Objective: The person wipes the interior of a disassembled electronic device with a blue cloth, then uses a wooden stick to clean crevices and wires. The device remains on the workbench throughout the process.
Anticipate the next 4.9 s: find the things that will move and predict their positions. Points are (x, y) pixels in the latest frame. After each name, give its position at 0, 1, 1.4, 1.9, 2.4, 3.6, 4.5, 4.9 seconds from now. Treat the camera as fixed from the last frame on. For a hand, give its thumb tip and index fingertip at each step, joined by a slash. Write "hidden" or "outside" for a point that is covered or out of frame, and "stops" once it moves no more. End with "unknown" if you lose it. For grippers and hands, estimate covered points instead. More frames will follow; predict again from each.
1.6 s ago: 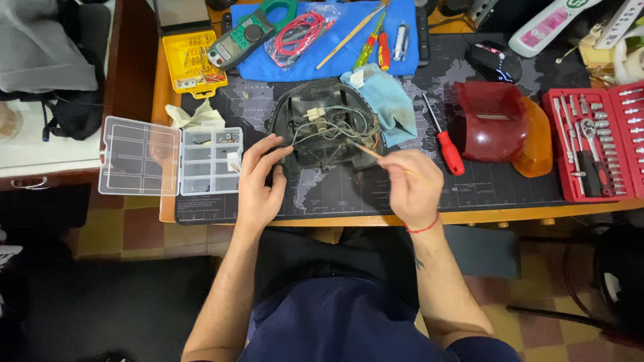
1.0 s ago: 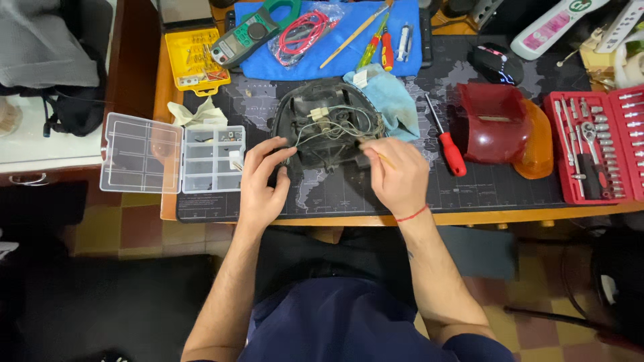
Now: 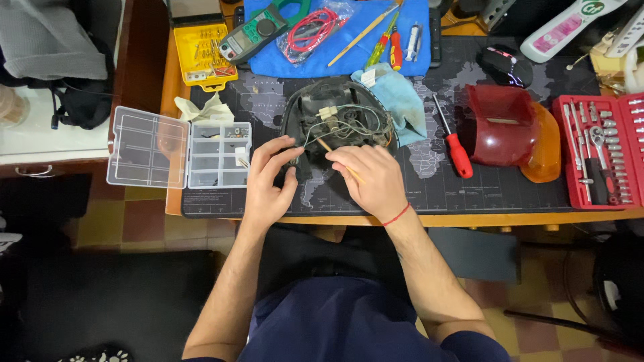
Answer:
small wooden-handled brush: (342, 163) (343, 163) (325, 160) (325, 166) (346, 161) (360, 153) (361, 161) (346, 166)
right hand: (334, 164)/(328, 156) (335, 162)/(329, 159) (316, 161)/(311, 154) (316, 168)/(314, 162) (332, 160)/(324, 158) (360, 145)/(347, 160) (357, 154)/(343, 162) (338, 169)/(335, 163)

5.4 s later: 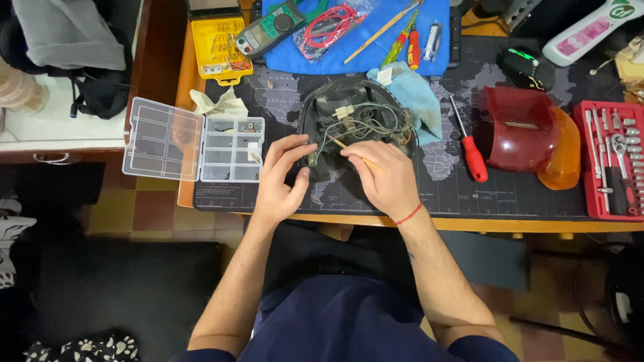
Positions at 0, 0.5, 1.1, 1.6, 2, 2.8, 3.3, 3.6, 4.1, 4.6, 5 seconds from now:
small wooden-handled brush: (362, 159) (364, 169) (335, 127) (343, 114) (338, 93) (337, 85) (340, 80) (337, 84) (340, 92) (344, 89) (349, 86)
right hand: (353, 154)/(344, 155) (359, 170)/(351, 172) (325, 124)/(321, 120) (333, 112)/(329, 118) (327, 88)/(325, 105) (331, 77)/(329, 98) (336, 71)/(331, 93) (332, 74)/(330, 94) (336, 86)/(327, 107) (332, 84)/(329, 101) (344, 80)/(336, 96)

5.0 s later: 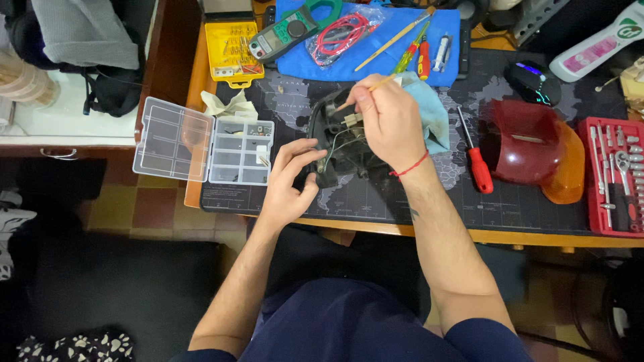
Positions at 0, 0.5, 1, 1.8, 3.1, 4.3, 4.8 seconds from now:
small wooden-handled brush: (363, 94) (361, 99) (351, 107) (365, 114) (357, 107) (368, 110) (360, 109)
right hand: (359, 87)/(349, 102) (358, 89)/(349, 108) (343, 102)/(335, 117) (359, 106)/(351, 126) (347, 103)/(345, 122) (359, 105)/(354, 124) (356, 103)/(348, 118)

